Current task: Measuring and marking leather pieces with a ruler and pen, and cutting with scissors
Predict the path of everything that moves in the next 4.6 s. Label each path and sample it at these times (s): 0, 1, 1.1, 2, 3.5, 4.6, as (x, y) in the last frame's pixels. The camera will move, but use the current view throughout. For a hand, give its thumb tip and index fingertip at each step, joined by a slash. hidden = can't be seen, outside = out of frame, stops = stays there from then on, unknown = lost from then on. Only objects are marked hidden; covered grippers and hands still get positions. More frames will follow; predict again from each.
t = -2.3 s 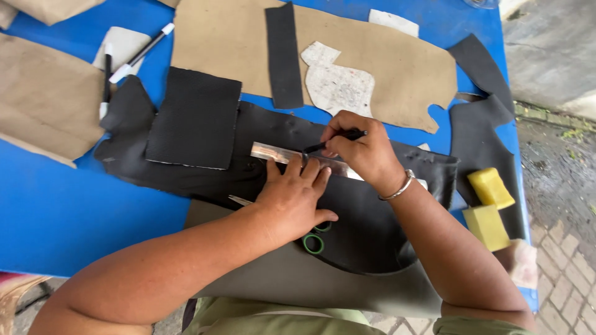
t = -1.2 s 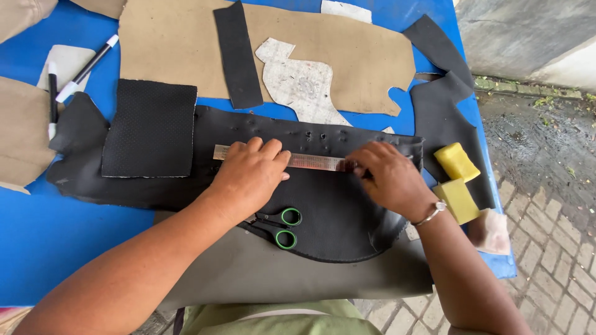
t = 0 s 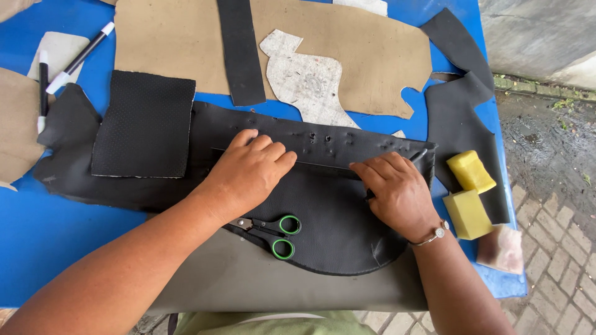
black pen: (399, 170) (398, 170) (400, 170) hidden (316, 149) (401, 161)
left hand: (280, 165)/(280, 164) (317, 219)/(314, 175) (317, 219)/(314, 174) (318, 225)/(311, 179) (317, 229)/(306, 179) (313, 226)/(308, 177)
right hand: (370, 179)/(353, 167) (350, 176)/(348, 162) (349, 181)/(347, 163) (332, 185)/(329, 161) (304, 144)/(307, 145) (394, 149)/(395, 159)

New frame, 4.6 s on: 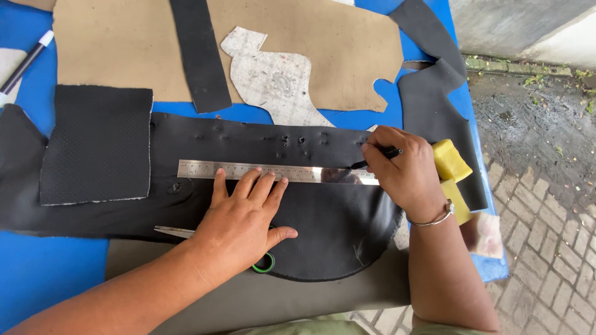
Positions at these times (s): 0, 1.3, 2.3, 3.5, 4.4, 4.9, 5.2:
black pen: (376, 158) (222, 148) (335, 151) (353, 144) (221, 149) (324, 148) (338, 153)
right hand: (368, 147)/(370, 157) (213, 157)/(209, 144) (330, 157)/(326, 149) (351, 148)/(345, 141) (218, 155)/(209, 144) (323, 155)/(316, 146) (336, 154)/(329, 151)

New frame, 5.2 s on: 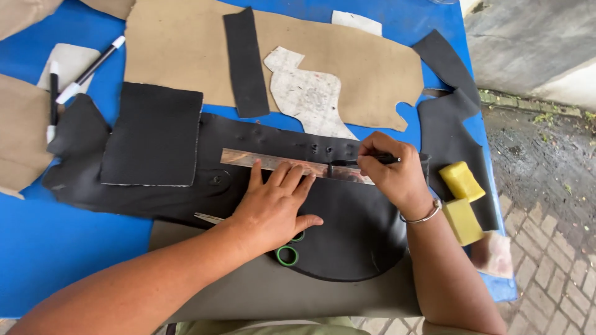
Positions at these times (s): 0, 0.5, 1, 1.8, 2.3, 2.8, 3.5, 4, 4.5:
black pen: (366, 161) (399, 164) (404, 156) (263, 141) (358, 152) (395, 157) (381, 149) (256, 139) (329, 144)
right hand: (364, 162)/(358, 158) (403, 159)/(400, 163) (408, 152)/(405, 154) (257, 146)/(253, 138) (355, 154)/(351, 151) (392, 158)/(388, 158) (377, 149)/(374, 141) (252, 141)/(247, 134) (328, 146)/(322, 144)

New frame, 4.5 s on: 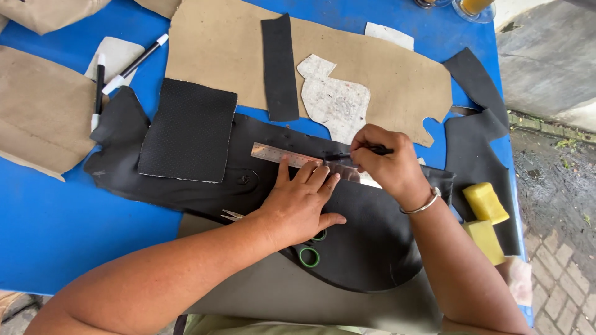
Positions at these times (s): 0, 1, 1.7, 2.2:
black pen: (359, 154) (443, 174) (375, 154) (294, 142)
right hand: (357, 155)/(352, 152) (448, 172)/(440, 173) (369, 155)/(368, 148) (296, 147)/(289, 145)

